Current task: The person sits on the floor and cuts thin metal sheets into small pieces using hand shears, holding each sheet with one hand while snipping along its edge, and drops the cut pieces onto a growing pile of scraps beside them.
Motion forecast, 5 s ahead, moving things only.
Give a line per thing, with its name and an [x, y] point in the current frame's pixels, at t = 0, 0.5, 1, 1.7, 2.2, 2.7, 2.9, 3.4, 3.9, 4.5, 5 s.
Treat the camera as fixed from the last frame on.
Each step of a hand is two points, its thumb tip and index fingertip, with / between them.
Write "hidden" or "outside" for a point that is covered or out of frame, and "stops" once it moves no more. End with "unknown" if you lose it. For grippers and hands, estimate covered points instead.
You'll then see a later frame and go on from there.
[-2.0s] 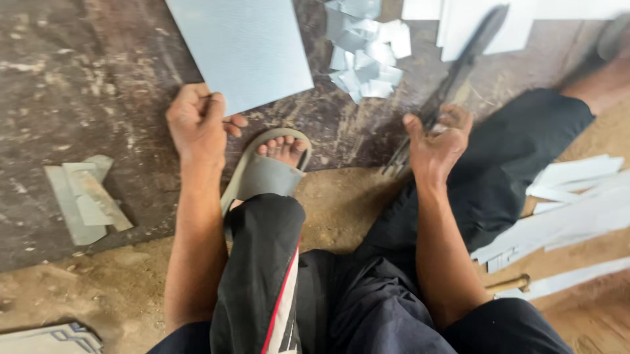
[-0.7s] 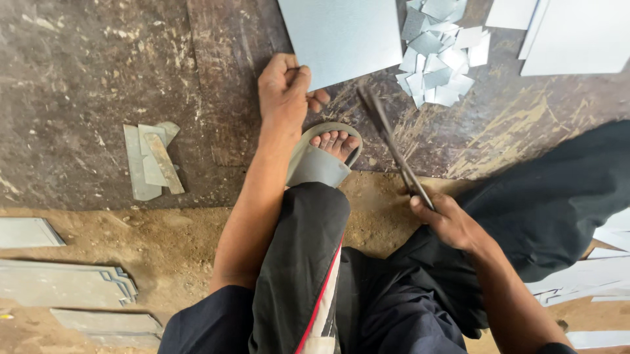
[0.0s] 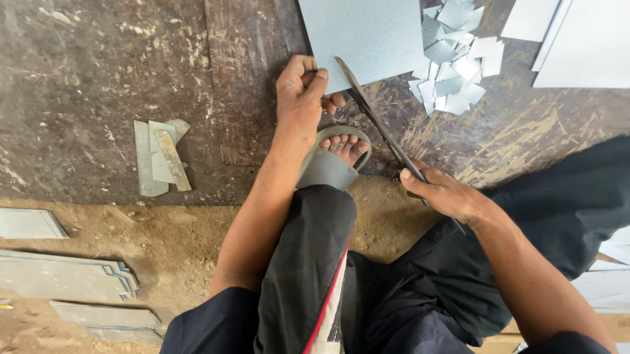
long metal hand shears: [392, 143] [386, 138] [393, 136] [393, 140] [426, 173] [459, 146] [444, 140] [439, 139] [434, 129] [426, 126] [431, 140]
stack of thin rectangular metal sheets: [362, 28] [360, 22] [360, 18] [357, 25] [348, 40] outside outside outside outside [312, 6] [297, 11]
left hand: [324, 68]/[326, 71] [323, 70]/[327, 70] [326, 71]/[327, 73] [327, 68]/[325, 66] [340, 90]/[347, 67] [357, 30]/[366, 10] [378, 30]/[390, 9] [371, 35]/[385, 11] [370, 43]/[379, 18] [361, 55]/[369, 37] [374, 72]/[380, 50]
right hand: [400, 173]/[410, 162] [395, 171]/[408, 176] [397, 159]/[404, 181] [394, 162]/[406, 169] [448, 214]/[436, 200] [440, 197]/[427, 173] [410, 183]/[404, 158] [409, 174]/[410, 141] [404, 164]/[399, 164] [392, 154]/[389, 156] [393, 159]/[394, 154]

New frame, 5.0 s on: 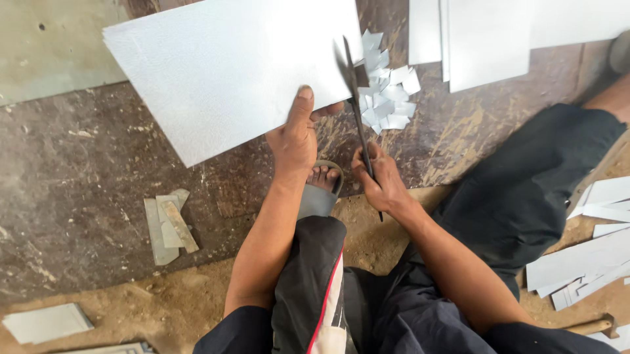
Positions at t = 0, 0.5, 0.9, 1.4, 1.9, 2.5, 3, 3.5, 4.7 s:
long metal hand shears: [360, 128] [364, 168] [340, 149] [340, 149] [340, 149] [340, 149] [340, 149] [340, 149] [335, 175]
stack of thin rectangular metal sheets: [241, 67] [240, 61] [306, 105] [276, 141] [256, 81] [275, 95] [280, 103] [281, 101] [289, 96]
left hand: [308, 93]/[311, 79] [279, 103]/[279, 81] [284, 143]/[295, 125] [266, 143]/[258, 143] [265, 142]/[250, 127] [289, 142]/[304, 138] [293, 141]/[298, 137] [296, 140]/[299, 133] [304, 134]/[309, 126]
right hand: [356, 162]/[357, 158] [375, 195]/[387, 177] [333, 122]/[326, 105] [304, 128]/[293, 116] [310, 129]/[304, 113] [318, 130]/[310, 124] [331, 152]/[337, 118] [359, 180]/[378, 152] [357, 203]/[364, 197]

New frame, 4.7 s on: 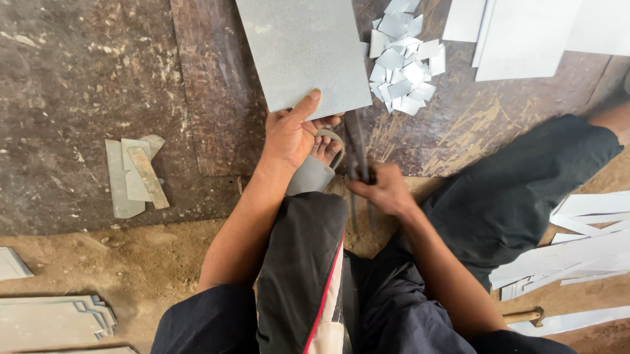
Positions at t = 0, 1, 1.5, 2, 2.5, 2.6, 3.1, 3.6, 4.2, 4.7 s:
long metal hand shears: [359, 155] [380, 134] [377, 115] [390, 120] [388, 112] [388, 114] [376, 152] [354, 139] [359, 142] [353, 148]
stack of thin rectangular metal sheets: [303, 47] outside outside outside outside outside [271, 19] [295, 50] [298, 58] [293, 71]
left hand: [314, 97]/[318, 88] [340, 44]/[339, 35] [342, 52]/[335, 35] [343, 56]/[333, 33] [348, 50]/[339, 35] [348, 46]/[339, 27] [254, 48]/[246, 2] [273, 72]/[270, 35] [278, 80]/[269, 32] [271, 89]/[270, 54]
right hand: [351, 181]/[358, 176] [368, 169]/[363, 152] [363, 150]/[356, 146] [365, 145]/[353, 140] [357, 133]/[359, 150] [355, 128]/[358, 144] [395, 183]/[390, 180] [376, 162]/[368, 152] [376, 162]/[377, 159] [367, 166]/[382, 169]

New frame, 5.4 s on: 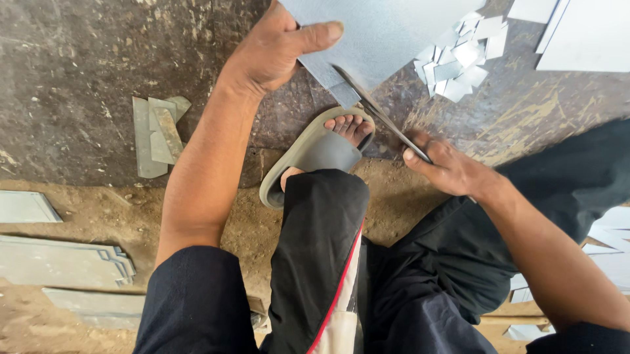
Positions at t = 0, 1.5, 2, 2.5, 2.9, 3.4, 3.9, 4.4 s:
long metal hand shears: [399, 133] [423, 141] [439, 112] stops
stack of thin rectangular metal sheets: [372, 28] outside outside [332, 11] [338, 22] [275, 6] [266, 7] outside
small square metal offcut: hidden [355, 60] [379, 55] [365, 71] [378, 64] [350, 61] hidden hidden
left hand: [331, 34]/[336, 6] outside [331, 16]/[338, 4] [322, 38]/[320, 28] [326, 43]/[326, 29] [261, 24]/outside [262, 38]/[262, 19] [254, 66]/[236, 47]
right hand: [403, 151]/[408, 153] [419, 157]/[424, 162] [388, 68]/[404, 60] [374, 64]/[380, 81] [394, 61]/[389, 72] [369, 94]/[363, 81] [405, 7]/outside [377, 48]/[387, 60]

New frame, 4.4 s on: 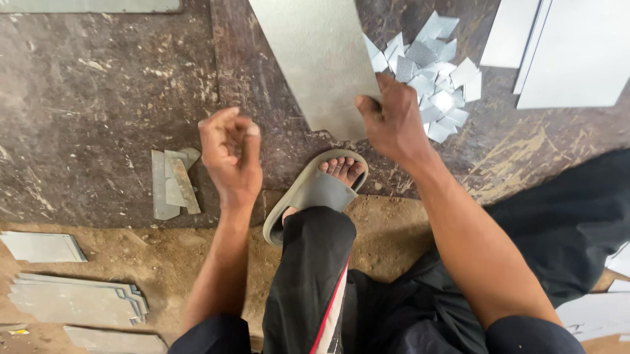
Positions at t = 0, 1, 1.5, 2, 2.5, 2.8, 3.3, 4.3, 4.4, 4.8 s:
stack of thin rectangular metal sheets: [317, 57] [329, 114] [335, 117] [317, 15] [315, 59] [318, 66] [323, 38] [322, 69] [322, 69] [332, 65]
left hand: [252, 122]/[236, 108] [300, 120]/[286, 107] [294, 103]/[286, 101] [305, 80]/[285, 61] [301, 101]/[301, 83] [304, 102]/[299, 83] [317, 100]/[299, 69] [318, 100]/[305, 76] [320, 100]/[305, 74] [331, 98]/[318, 76]
right hand: [362, 100]/[372, 109] [361, 124]/[349, 101] [344, 109]/[342, 100] [360, 92]/[361, 89] [360, 113]/[382, 85] [358, 125]/[378, 85] [366, 117]/[384, 77] [413, 206]/[416, 204] [410, 207]/[409, 212] [398, 201]/[398, 221]

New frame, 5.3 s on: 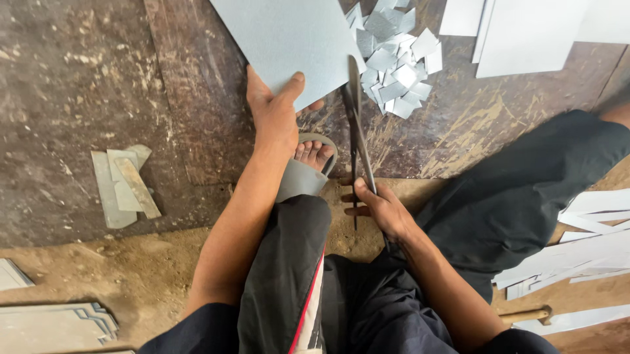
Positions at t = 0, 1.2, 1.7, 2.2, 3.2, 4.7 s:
long metal hand shears: [359, 146] [355, 145] [357, 137] [365, 139] [343, 99] [327, 99]
stack of thin rectangular metal sheets: [287, 41] [279, 32] [280, 32] [272, 4] [251, 39] [257, 50]
left hand: [298, 77]/[274, 50] [299, 79]/[271, 53] [300, 79]/[271, 53] [289, 65]/[269, 44] [226, 40]/outside [234, 51]/[229, 11]
right hand: [358, 182]/[342, 184] [342, 177]/[345, 198] [343, 166]/[343, 183] [345, 166]/[332, 172] [376, 123]/[388, 127] [361, 131]/[391, 141]

